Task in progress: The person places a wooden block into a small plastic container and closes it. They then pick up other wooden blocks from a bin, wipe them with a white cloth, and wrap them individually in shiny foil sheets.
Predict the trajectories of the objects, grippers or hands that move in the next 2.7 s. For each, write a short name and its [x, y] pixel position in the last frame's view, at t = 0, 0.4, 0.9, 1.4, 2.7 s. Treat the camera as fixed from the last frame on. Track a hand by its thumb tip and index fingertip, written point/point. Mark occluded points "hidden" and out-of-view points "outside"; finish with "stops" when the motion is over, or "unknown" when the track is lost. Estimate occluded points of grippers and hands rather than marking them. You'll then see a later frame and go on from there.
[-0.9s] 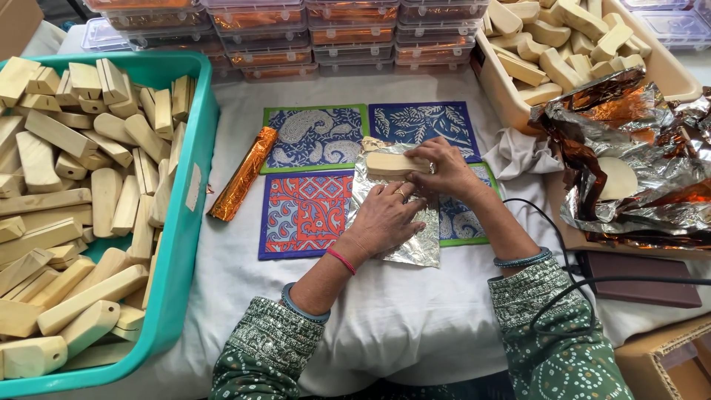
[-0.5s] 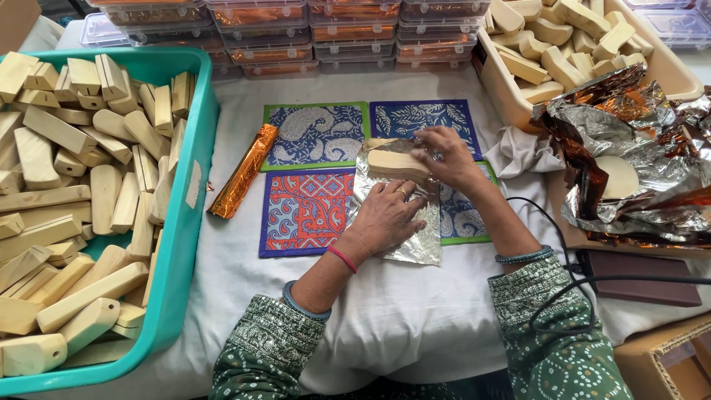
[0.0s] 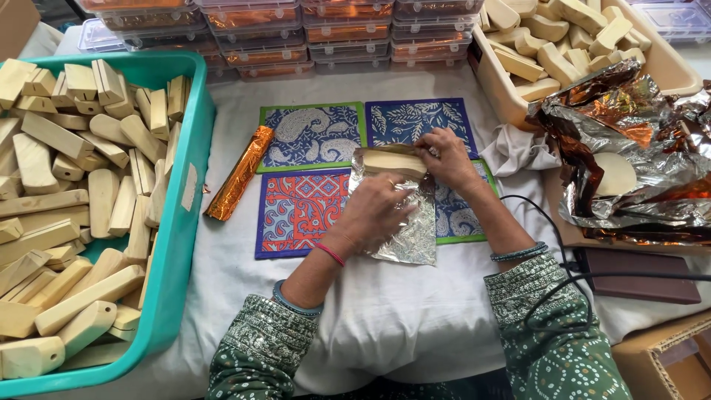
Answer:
left hand: [414, 210]/[411, 193] [381, 182]/[371, 136] [375, 185]/[378, 165] [375, 179]/[378, 173] [386, 182]/[381, 157]
right hand: [417, 153]/[417, 147] [419, 162]/[416, 157] [425, 173]/[419, 169] [419, 185]/[422, 181] [413, 185]/[417, 164]

